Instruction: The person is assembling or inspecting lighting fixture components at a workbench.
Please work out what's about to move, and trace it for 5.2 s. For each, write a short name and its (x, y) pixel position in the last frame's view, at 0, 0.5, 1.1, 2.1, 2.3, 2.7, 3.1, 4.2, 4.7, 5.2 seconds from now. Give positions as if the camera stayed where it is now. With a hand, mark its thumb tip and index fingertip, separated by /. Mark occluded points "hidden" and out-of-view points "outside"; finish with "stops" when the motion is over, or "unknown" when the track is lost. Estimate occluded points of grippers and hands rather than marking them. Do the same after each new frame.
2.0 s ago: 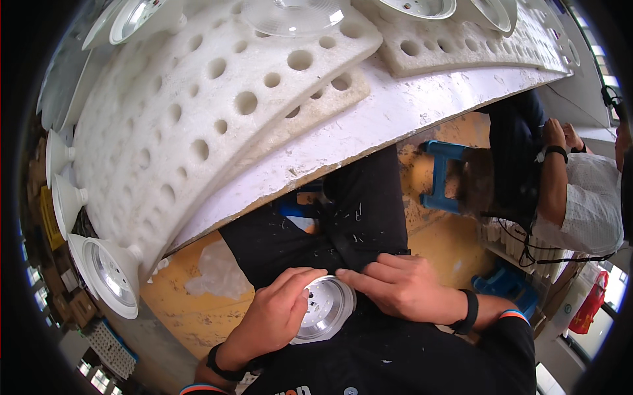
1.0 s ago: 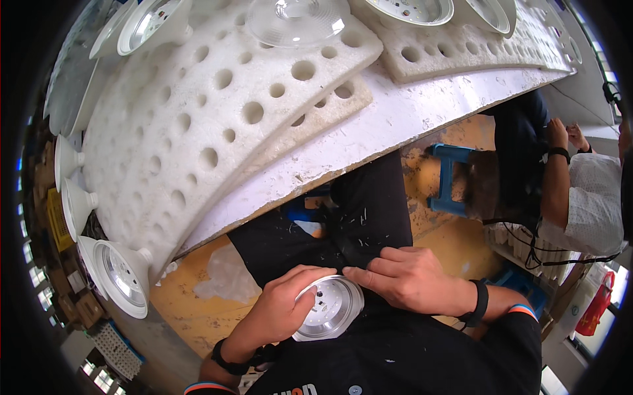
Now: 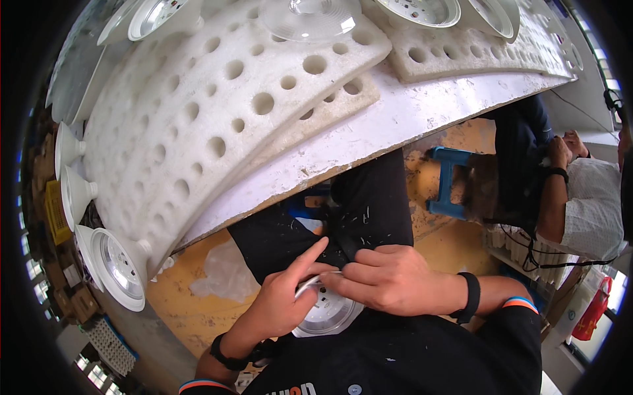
thin metal scraping tool: (316, 282) (334, 277) (343, 270) (344, 271) (344, 272) (346, 270) (323, 274) (325, 272) (320, 274) (343, 264)
left hand: (312, 288)/(322, 240) (325, 293)/(319, 221) (303, 254)/(312, 238) (313, 278)/(320, 264) (316, 278)/(323, 266) (317, 278)/(325, 266) (321, 275)/(326, 265) (324, 277)/(324, 221) (326, 279)/(320, 219) (321, 266)/(324, 258)
right hand: (357, 291)/(341, 277) (351, 281)/(341, 267) (343, 278)/(340, 266) (379, 287)/(352, 266) (379, 292)/(352, 269) (378, 292)/(353, 269) (364, 285)/(334, 265) (358, 282)/(351, 274) (348, 282)/(340, 271) (340, 280)/(339, 267)

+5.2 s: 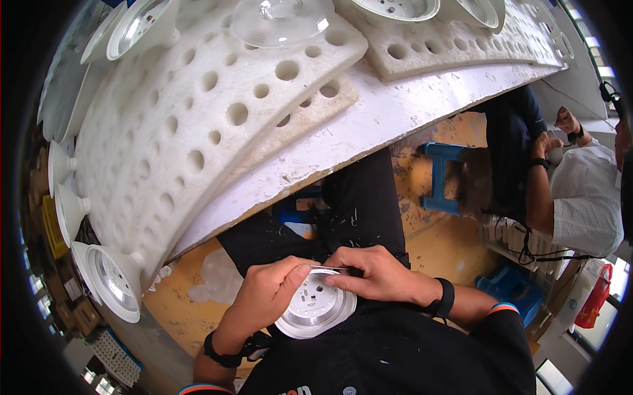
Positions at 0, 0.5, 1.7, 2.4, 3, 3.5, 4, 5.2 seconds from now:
thin metal scraping tool: (331, 268) (333, 269) (318, 276) (341, 270) (343, 268) (332, 261) (334, 257) (308, 289)
left hand: (309, 270)/(312, 262) (307, 280)/(317, 264) (316, 277)/(326, 263) (314, 273)/(323, 261) (326, 280)/(330, 259) (329, 285)/(323, 260) (313, 259)/(313, 259) (306, 294)/(315, 275)
right hand: (329, 284)/(328, 270) (364, 283)/(340, 265) (354, 285)/(340, 275) (352, 283)/(350, 274) (365, 277)/(355, 266) (334, 280)/(340, 259) (336, 274)/(336, 258) (345, 304)/(317, 284)

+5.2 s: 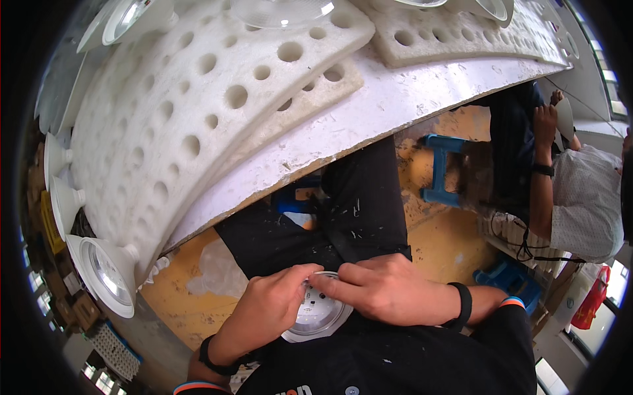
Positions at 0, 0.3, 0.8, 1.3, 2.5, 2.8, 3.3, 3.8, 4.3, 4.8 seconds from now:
thin metal scraping tool: (309, 281) (333, 271) (307, 276) (340, 269) (336, 253) (332, 258) (333, 262) (324, 265) (335, 263) (306, 268)
left hand: (306, 287)/(315, 267) (305, 286)/(318, 267) (304, 279)/(316, 259) (306, 280)/(317, 236) (307, 270)/(316, 253) (302, 271)/(310, 255) (306, 271)/(314, 257) (312, 276)/(323, 258) (313, 275)/(324, 242) (309, 274)/(316, 223)
right hand: (346, 297)/(318, 277) (370, 289)/(345, 267) (344, 289)/(331, 276) (360, 281)/(352, 270) (339, 273)/(332, 256) (364, 276)/(337, 255) (366, 276)/(341, 258) (362, 275)/(344, 265) (359, 269)/(345, 258) (344, 269)/(324, 258)

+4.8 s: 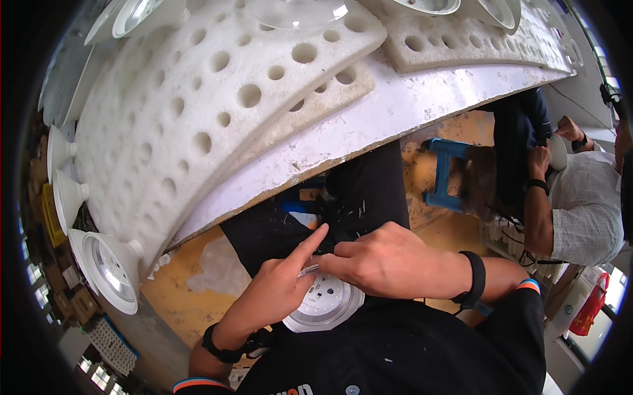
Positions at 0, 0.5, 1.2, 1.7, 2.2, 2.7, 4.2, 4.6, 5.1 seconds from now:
white round LED lamp housing: (324, 297) (324, 295) (318, 290) (318, 285) (320, 291) stops
thin metal scraping tool: (313, 268) (330, 262) (337, 256) (344, 256) (340, 252) (338, 255) (321, 258) (316, 259) (332, 252)
left hand: (315, 274)/(322, 223) (321, 272)/(326, 220) (305, 251)/(309, 250) (271, 243)/(268, 220) (307, 263)/(316, 248) (310, 263)/(318, 252) (319, 268)/(328, 246) (319, 263)/(323, 240) (323, 264)/(326, 254)
right hand: (351, 269)/(330, 258) (342, 270)/(343, 256) (337, 269)/(333, 250) (345, 265)/(341, 248) (360, 266)/(343, 243) (372, 271)/(349, 252) (347, 268)/(344, 258) (342, 266)/(334, 251) (334, 271)/(336, 251)

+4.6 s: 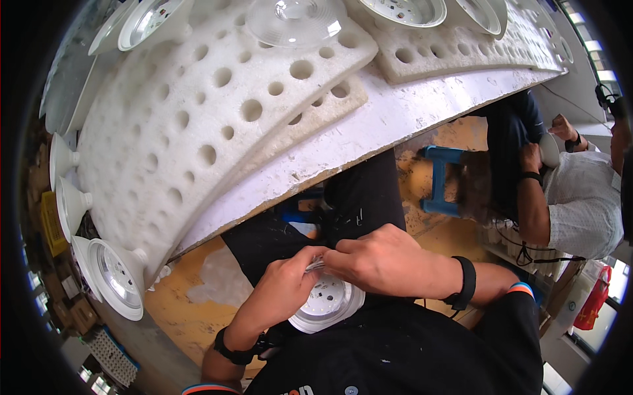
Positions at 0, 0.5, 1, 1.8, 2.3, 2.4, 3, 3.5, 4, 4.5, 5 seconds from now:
thin metal scraping tool: (316, 265) (332, 258) (340, 256) (335, 260) (327, 267) (327, 267) (325, 272) (305, 275) (329, 257) (332, 252) (346, 260)
left hand: (320, 269)/(323, 247) (324, 269)/(326, 261) (302, 255)/(316, 251) (309, 271)/(317, 254) (316, 279)/(321, 263) (310, 277)/(316, 262) (315, 281)/(324, 263) (309, 276)/(316, 259) (319, 277)/(319, 260) (312, 256)/(311, 255) (294, 256)/(305, 244)
right hand: (342, 271)/(334, 256) (334, 277)/(336, 257) (339, 269)/(340, 251) (348, 272)/(337, 253) (359, 280)/(338, 263) (360, 278)/(338, 260) (356, 281)/(346, 270) (340, 280)/(327, 272) (334, 274)/(342, 259) (337, 271)/(342, 253) (341, 273)/(345, 255)

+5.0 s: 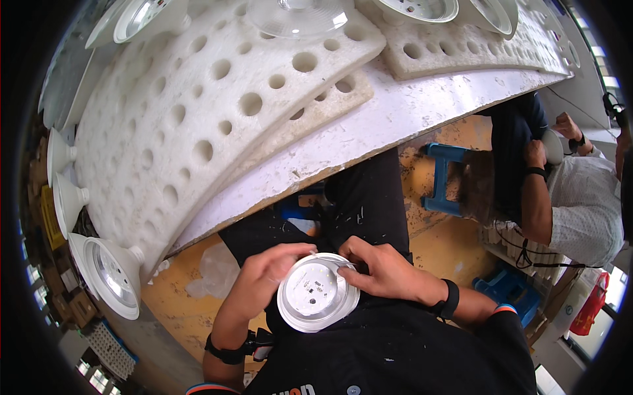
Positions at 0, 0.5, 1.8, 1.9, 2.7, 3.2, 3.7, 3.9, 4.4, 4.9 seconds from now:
thin metal scraping tool: (346, 260) (338, 257) (305, 270) (304, 275) (337, 254) (346, 263) (349, 264) (325, 265) (344, 265) (341, 249)
left hand: (293, 256)/(304, 242) (311, 270)/(320, 254) (319, 272)/(326, 249) (317, 272)/(321, 251) (309, 267)/(324, 254) (310, 275)/(320, 259) (316, 279)/(329, 260) (316, 276)/(329, 258) (318, 278)/(331, 258) (326, 282)/(323, 258)
right hand: (341, 273)/(345, 255) (364, 271)/(347, 253) (339, 276)/(334, 267) (335, 278)/(330, 269) (345, 268)/(341, 254) (364, 275)/(348, 259) (374, 273)/(359, 261) (353, 274)/(342, 264) (369, 270)/(354, 256) (345, 270)/(355, 256)

